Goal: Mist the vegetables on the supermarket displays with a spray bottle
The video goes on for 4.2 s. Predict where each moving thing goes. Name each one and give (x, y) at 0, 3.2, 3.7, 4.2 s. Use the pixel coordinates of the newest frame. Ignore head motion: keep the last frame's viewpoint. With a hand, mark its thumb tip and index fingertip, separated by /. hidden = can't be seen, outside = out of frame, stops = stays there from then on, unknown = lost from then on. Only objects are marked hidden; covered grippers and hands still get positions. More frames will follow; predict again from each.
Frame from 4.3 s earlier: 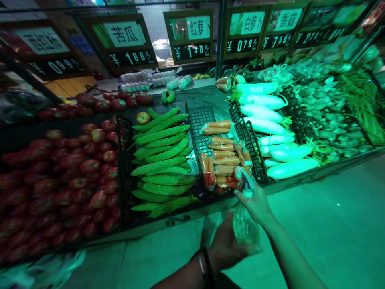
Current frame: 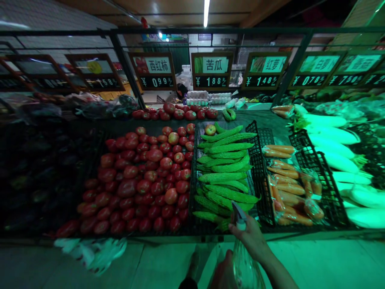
clear plastic spray bottle: (244, 255) outside (193, 280) (168, 234)
right hand: (230, 224)/(232, 221) (218, 250)/(223, 248) (185, 247)/(189, 238) (163, 207)/(173, 194)

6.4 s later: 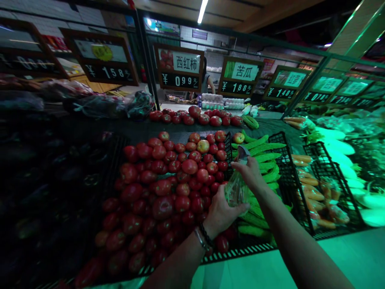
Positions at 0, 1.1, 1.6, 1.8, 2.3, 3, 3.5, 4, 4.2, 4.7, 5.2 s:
clear plastic spray bottle: (237, 183) (235, 271) (226, 223) (218, 199) (202, 202) outside outside outside outside (164, 266) (152, 203)
right hand: (232, 163)/(236, 164) (222, 244)/(221, 238) (216, 198)/(217, 195) (209, 174)/(214, 176) (193, 179)/(198, 178) (211, 273)/(212, 246) outside outside/(199, 286) outside/(194, 255) (166, 225)/(174, 227) (150, 175)/(160, 178)

